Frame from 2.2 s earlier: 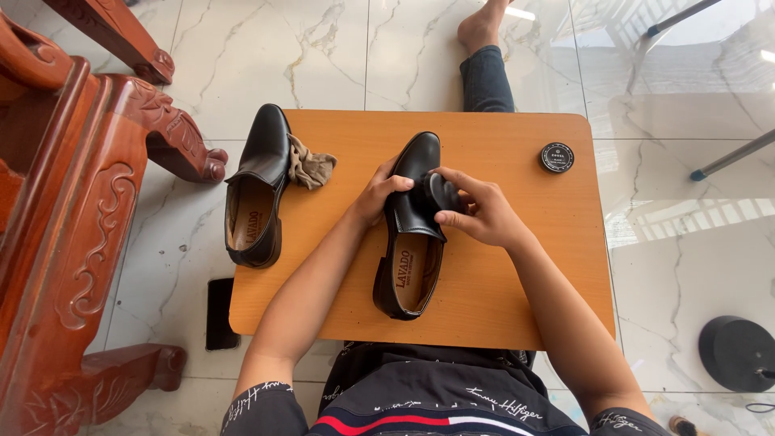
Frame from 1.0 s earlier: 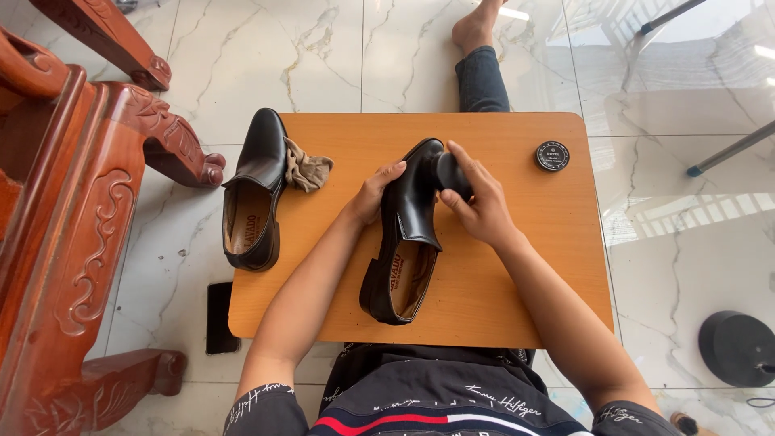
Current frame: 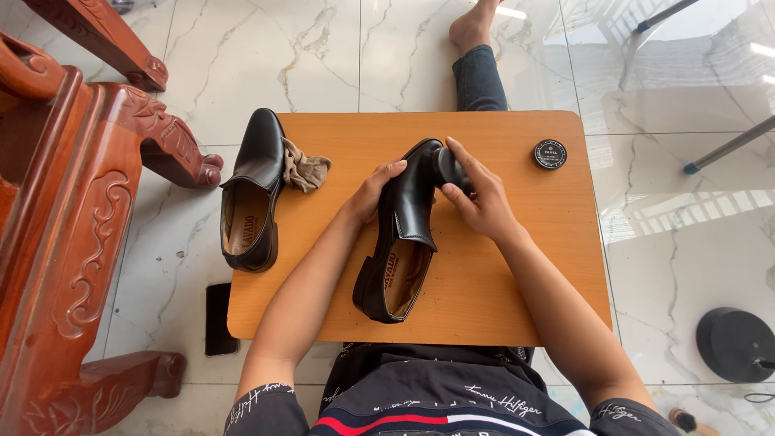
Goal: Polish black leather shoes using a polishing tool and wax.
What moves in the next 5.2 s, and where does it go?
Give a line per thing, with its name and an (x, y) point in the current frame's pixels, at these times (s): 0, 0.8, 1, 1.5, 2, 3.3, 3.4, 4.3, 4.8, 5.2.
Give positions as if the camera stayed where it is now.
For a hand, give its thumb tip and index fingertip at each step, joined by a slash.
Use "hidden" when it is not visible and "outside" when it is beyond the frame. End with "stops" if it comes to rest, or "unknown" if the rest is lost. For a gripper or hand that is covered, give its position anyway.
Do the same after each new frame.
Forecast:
round black polishing brush: (449, 170) (431, 203) (441, 181) (444, 176) (446, 176) (442, 179) (442, 179) (444, 180) (437, 176) (432, 181)
right hand: (443, 188)/(449, 138) (431, 224)/(422, 173) (439, 201)/(435, 154) (451, 193)/(448, 151) (450, 191)/(447, 153) (442, 192)/(439, 154) (442, 194)/(440, 155) (442, 202)/(447, 157) (437, 196)/(439, 152) (432, 204)/(432, 152)

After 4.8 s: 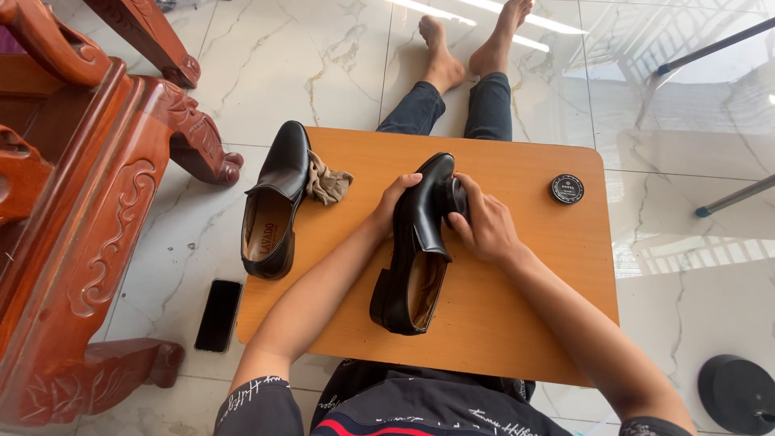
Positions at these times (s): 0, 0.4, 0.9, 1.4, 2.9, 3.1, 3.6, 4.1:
round black polishing brush: (453, 197) (448, 202) (446, 207) (465, 179) (455, 196) (452, 204) (458, 196) (457, 196)
left hand: (418, 172)/(432, 182) (426, 170)/(435, 183) (421, 162)/(435, 173) (433, 170)/(439, 182) (429, 164)/(431, 184) (433, 166)/(430, 185) (424, 166)/(426, 186) (428, 162)/(430, 184)
right hand: (452, 217)/(458, 175) (446, 224)/(452, 175) (439, 229)/(451, 175) (457, 199)/(479, 159) (449, 215)/(463, 171) (445, 225)/(458, 179) (448, 215)/(465, 169) (446, 215)/(461, 171)

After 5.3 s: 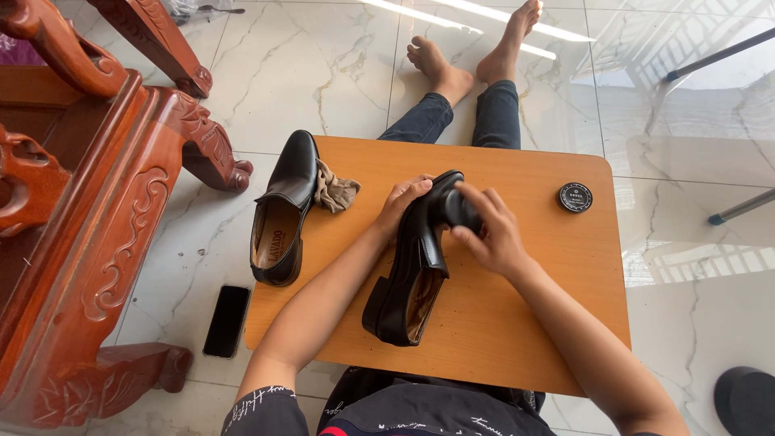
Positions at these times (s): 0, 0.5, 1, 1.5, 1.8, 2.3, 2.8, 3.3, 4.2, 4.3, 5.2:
round black polishing brush: (457, 208) (452, 226) (455, 219) (461, 208) (450, 235) (462, 212) (465, 210) (445, 243) (447, 229) (456, 219) (467, 199)
left hand: (430, 179)/(442, 183) (432, 179)/(445, 184) (434, 182)/(447, 185) (438, 183)/(451, 189) (432, 189)/(446, 190) (442, 189)/(460, 196) (440, 190)/(452, 199) (420, 204)/(459, 166) (423, 203)/(458, 173) (422, 202)/(454, 169) (421, 197)/(450, 166)
right hand: (450, 230)/(456, 182) (446, 250)/(446, 196) (453, 244)/(453, 194) (457, 231)/(461, 184) (444, 262)/(447, 209) (455, 234)/(463, 221) (454, 229)/(471, 213) (442, 272)/(447, 240) (443, 257)/(456, 235) (444, 246)/(462, 228) (455, 219)/(480, 176)

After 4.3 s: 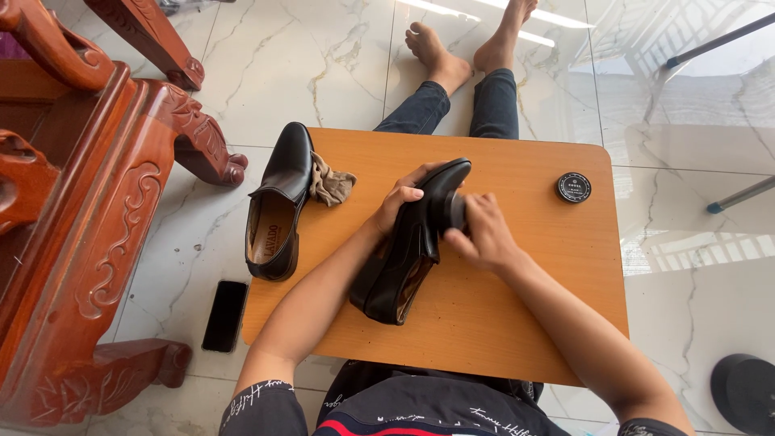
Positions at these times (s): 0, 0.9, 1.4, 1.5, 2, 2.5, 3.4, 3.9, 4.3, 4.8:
black leather loafer: (406, 241) (408, 239) (412, 239) (414, 240) (416, 243) (418, 249) stops
round black polishing brush: (453, 211) (464, 190) (470, 181) (468, 190) (484, 177) (489, 169) stops
left hand: (419, 194)/(451, 160) (417, 189)/(447, 156) (425, 189)/(452, 157) (429, 189)/(456, 158) (434, 191)/(460, 158) (438, 199)/(459, 168) stops
right hand: (442, 238)/(459, 220) (452, 211)/(477, 166) (457, 204)/(484, 159) (449, 212)/(478, 161) (469, 196)/(500, 151) (484, 183)/(495, 152) (492, 177)/(497, 152) (492, 177)/(492, 160) (488, 180)/(490, 160) (494, 175)/(493, 152)

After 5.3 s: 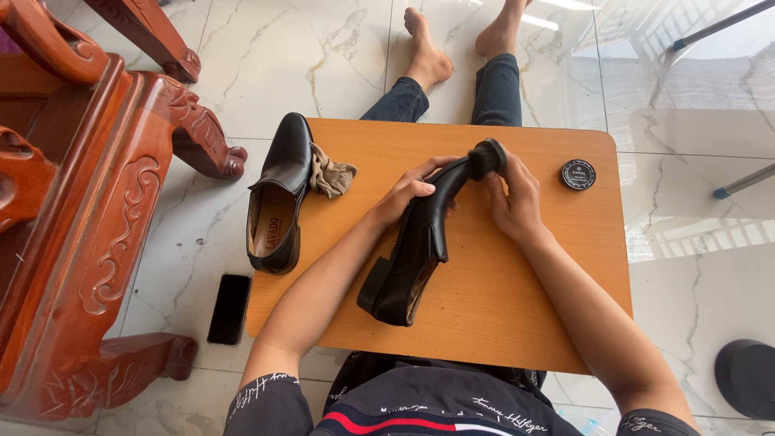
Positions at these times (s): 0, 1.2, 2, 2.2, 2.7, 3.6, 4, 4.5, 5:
black leather loafer: (413, 240) (422, 232) (425, 221) (426, 218) (432, 213) (425, 205) (426, 206) stops
round black polishing brush: (487, 159) (470, 185) (455, 206) (459, 212) (463, 194) (469, 195) (461, 191) (461, 197) (460, 198)
left hand: (429, 187)/(460, 155) (430, 193)/(445, 151) (426, 184)/(441, 143) (424, 173)/(427, 159) (428, 185)/(442, 151) (417, 174)/(449, 161) (415, 174)/(442, 156) (424, 170)/(439, 155) (433, 167)/(445, 158)
right hand: (486, 168)/(484, 145) (455, 205)/(477, 151) (448, 229)/(459, 168) (460, 245)/(457, 180) (470, 209)/(468, 167) (486, 205)/(466, 171) (474, 201)/(479, 173) (465, 216)/(482, 199) (458, 219)/(480, 202)

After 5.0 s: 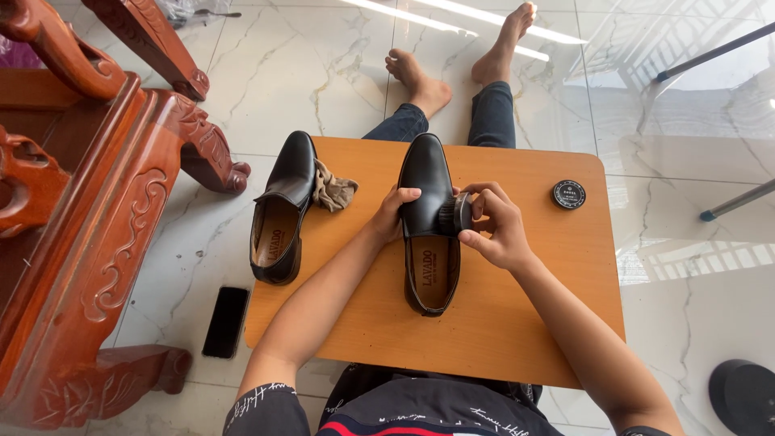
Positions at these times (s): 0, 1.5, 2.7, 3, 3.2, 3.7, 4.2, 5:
black leather loafer: (429, 224) (427, 232) (435, 247) (429, 255) (430, 259) (435, 261) (433, 255) (435, 244)
round black polishing brush: (457, 214) (458, 214) (472, 196) (474, 194) (479, 192) (483, 186) (472, 202) (463, 220)
left hand: (431, 185)/(443, 177) (426, 197)/(427, 187) (440, 221)/(450, 202) (444, 223)/(451, 211) (448, 226)/(453, 215) (451, 224)/(454, 220) (448, 221)/(455, 213) (430, 208)/(436, 200)
right hand: (455, 234)/(476, 218) (445, 237)/(479, 218) (460, 213)/(490, 205) (463, 218)/(497, 177) (473, 208)/(493, 165) (487, 194)/(494, 168) (466, 220)/(480, 174) (460, 241)/(462, 190)

